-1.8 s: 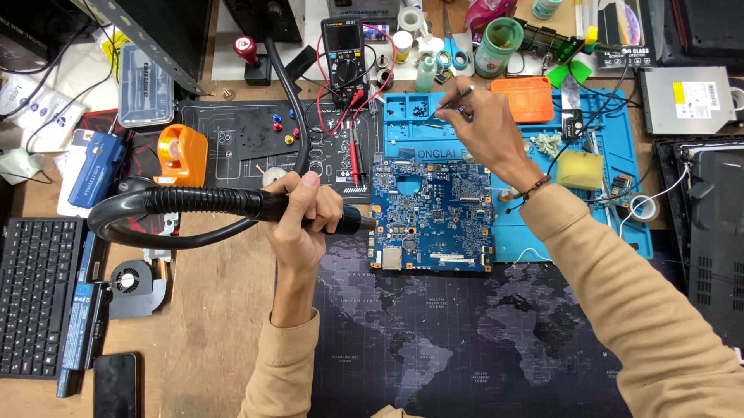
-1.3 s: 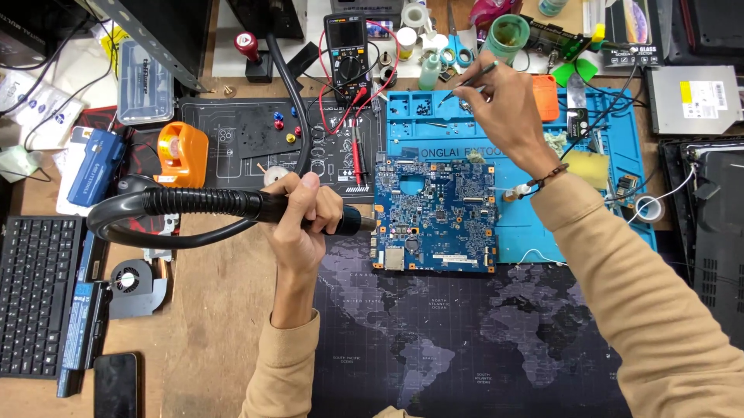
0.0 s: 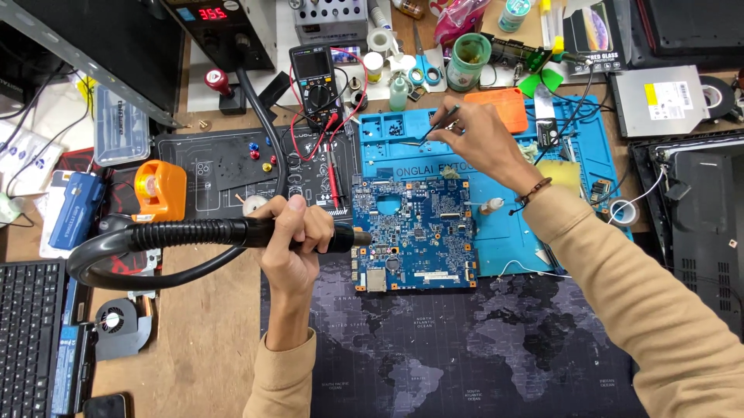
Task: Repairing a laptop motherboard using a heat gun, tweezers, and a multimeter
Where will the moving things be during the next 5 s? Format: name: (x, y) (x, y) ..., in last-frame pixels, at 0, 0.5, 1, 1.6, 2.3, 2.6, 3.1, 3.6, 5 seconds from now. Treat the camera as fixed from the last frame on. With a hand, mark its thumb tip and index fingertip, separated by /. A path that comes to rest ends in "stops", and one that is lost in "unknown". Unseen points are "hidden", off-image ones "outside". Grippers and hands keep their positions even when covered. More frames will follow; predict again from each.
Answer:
black hot air gun with hose: (295, 233) (295, 235) (293, 236) (295, 235) (294, 234) (297, 236) (285, 239) (272, 244) (307, 245)
metal tweezers: (441, 123) (436, 123) (465, 92) (462, 118) (461, 116) (480, 89) (483, 92) (470, 145) (522, 206)
left hand: (301, 201)/(296, 242) (298, 201)/(293, 241) (297, 204)/(291, 240) (300, 202)/(293, 240) (293, 201)/(290, 239) (298, 202)/(294, 238) (284, 204)/(282, 241) (255, 208)/(271, 245) (299, 204)/(306, 242)
right hand: (434, 135)/(432, 124) (429, 137)/(428, 126) (445, 103)/(456, 105) (451, 132)/(453, 121) (456, 128)/(453, 120) (455, 99)/(466, 97) (457, 99)/(470, 94) (469, 145)/(459, 139) (490, 222)/(501, 197)

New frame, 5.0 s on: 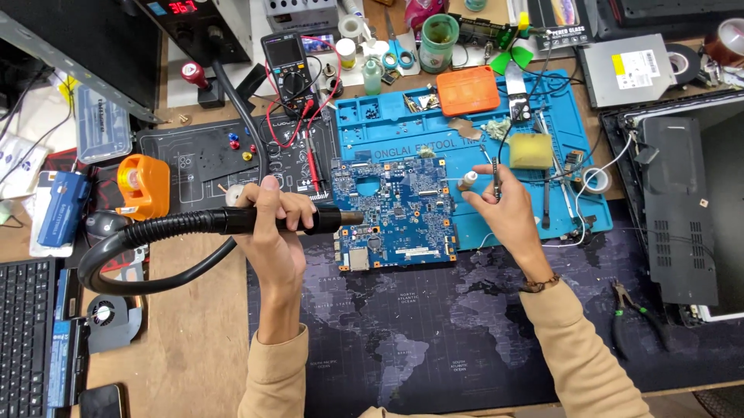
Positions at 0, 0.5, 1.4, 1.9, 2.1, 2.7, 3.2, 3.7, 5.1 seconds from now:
black hot air gun with hose: (279, 219) (249, 226) (242, 232) (242, 232) (243, 231) (243, 230) (242, 231) (243, 233) (346, 183)
metal tweezers: (496, 180) (475, 190) (422, 208) (421, 209) (422, 209) (420, 207) (411, 207) (442, 194) (480, 211)
small flux bottle with needle tip: (466, 181) (449, 185) (406, 212) (404, 212) (404, 212) (404, 211) (399, 212) (425, 189) (475, 170)
left hand: (268, 180)/(278, 217) (231, 188)/(244, 225) (226, 194)/(238, 230) (226, 194)/(236, 230) (227, 193)/(237, 229) (226, 192)/(238, 229) (223, 193)/(236, 229) (222, 194)/(235, 230) (375, 152)/(371, 190)
right hand: (467, 197)/(476, 173) (442, 201)/(445, 185) (403, 216)/(412, 211) (402, 216)/(408, 212) (404, 216)/(409, 213) (404, 215)/(409, 214) (398, 217)/(403, 215) (426, 205)/(429, 191) (464, 213)/(457, 203)

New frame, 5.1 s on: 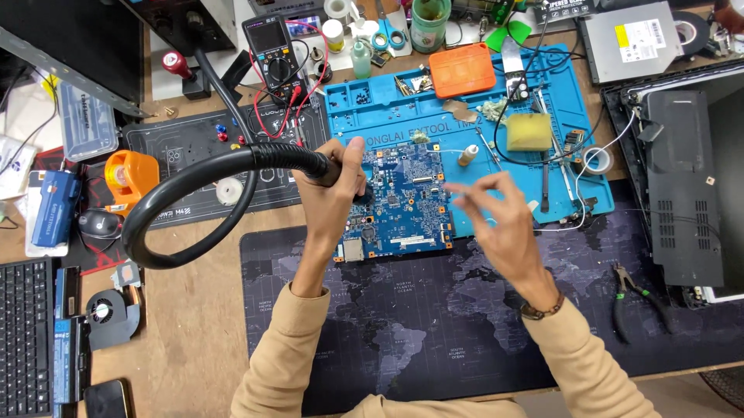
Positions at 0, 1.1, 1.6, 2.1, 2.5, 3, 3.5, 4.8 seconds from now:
metal tweezers: (474, 197) (433, 192) (425, 191) (425, 194) stops
left hand: (361, 141)/(359, 180) (370, 142)/(364, 184) (376, 146)/(370, 186) (374, 147)/(368, 189) (377, 144)/(372, 185) (372, 145)/(368, 186) (368, 141)/(364, 182) (378, 144)/(371, 186)
right hand: (458, 200)/(450, 191) (416, 201)/(418, 190) (411, 195)/(414, 188) (408, 198)/(414, 192) stops

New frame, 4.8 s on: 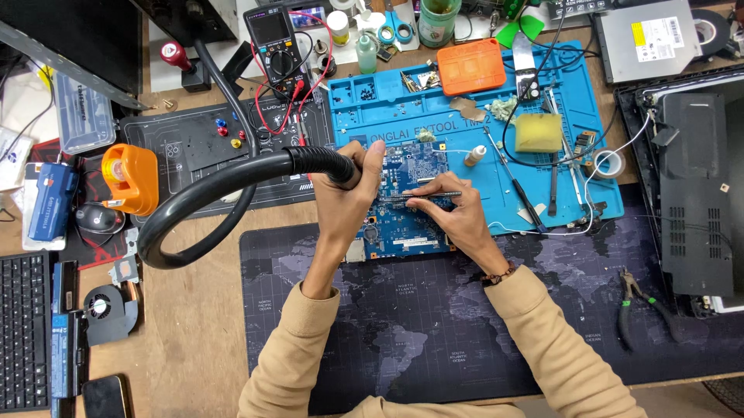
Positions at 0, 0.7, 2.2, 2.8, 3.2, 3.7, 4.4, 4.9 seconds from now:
black hot air gun with hose: (348, 174) (344, 174) (342, 174) (317, 182) (228, 205) (205, 222) (197, 222) (196, 223)
metal tweezers: (424, 195) (425, 195) (424, 195) (431, 192) (436, 186) (428, 103) (409, 97) (410, 98)
left hand: (383, 144)/(375, 187) (377, 142)/(371, 185) (377, 144)/(372, 186) (346, 146)/(351, 181) (195, 159)/(216, 202) (171, 180)/(194, 220) (167, 181)/(188, 220) (164, 182)/(184, 221)
right hand: (408, 199)/(413, 195) (409, 199)/(414, 195) (408, 198)/(413, 193) (413, 197)/(418, 192) (416, 190)/(423, 186) (411, 105)/(422, 102) (396, 101)/(401, 95) (395, 102)/(403, 93)

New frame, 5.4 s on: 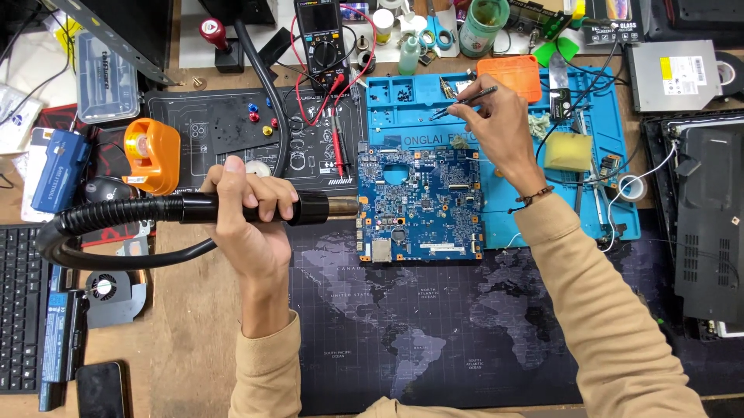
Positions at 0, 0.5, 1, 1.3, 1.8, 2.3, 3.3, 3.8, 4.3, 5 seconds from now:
black hot air gun with hose: (256, 208) (255, 207) (256, 208) (257, 209) (294, 177) (308, 192) (151, 145) (81, 98) (107, 16) outside
metal tweezers: (465, 102) (458, 96) (451, 105) (453, 100) (443, 206) (324, 250) (257, 244) (271, 258) (297, 244) (297, 230)
left hand: (236, 163)/(245, 206) (235, 162)/(243, 206) (237, 165)/(243, 208) (231, 162)/(248, 206) (240, 177)/(279, 165) (264, 187)/(251, 130) (140, 204)/(113, 192) (74, 179)/(52, 175) (128, 101)/(142, 130) (162, 9)/(184, 36)
right hand: (449, 104)/(457, 101) (442, 99)/(452, 95) (434, 107)/(447, 108) (442, 105)/(448, 94) (442, 200)/(417, 217) (297, 207)/(291, 240) (248, 259)/(238, 245) (276, 267)/(264, 255) (305, 254)/(315, 245) (299, 227)/(292, 214)

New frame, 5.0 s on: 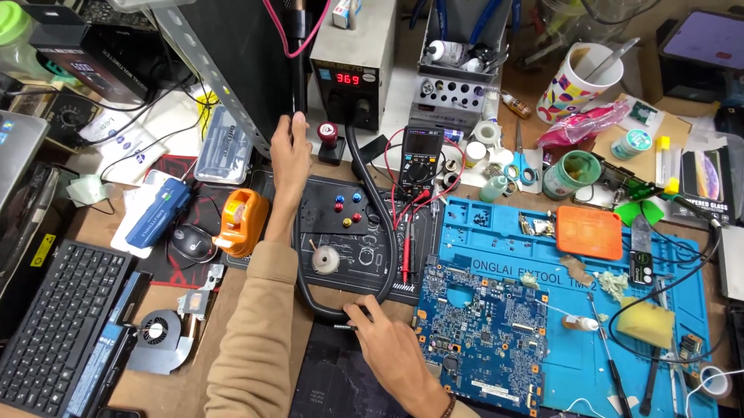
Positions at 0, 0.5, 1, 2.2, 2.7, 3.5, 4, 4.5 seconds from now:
black hot air gun with hose: (299, 64) (298, 66) (300, 80) (301, 94) stops
metal tweezers: (350, 327) (342, 320) (343, 321) (574, 383) (586, 382) (578, 366) (583, 362) (586, 366)
small yellowish cotton wad: (529, 280) (529, 280) (529, 280) (529, 280) (529, 280) (529, 280) (534, 281) (533, 315)
left hand: (297, 115)/(305, 135) (294, 107)/(303, 131) (297, 135)/(292, 136) (410, 282)/(418, 281) (406, 283)/(417, 284) (526, 287)/(532, 281) (531, 270)/(526, 273) (526, 308)/(526, 310)
right hand: (353, 325)/(349, 309) (355, 317)/(347, 304) (356, 317)/(346, 303) (604, 372)/(558, 370) (575, 373)/(577, 366) (578, 375)/(583, 374) (585, 377)/(586, 377) (565, 386)/(571, 386)

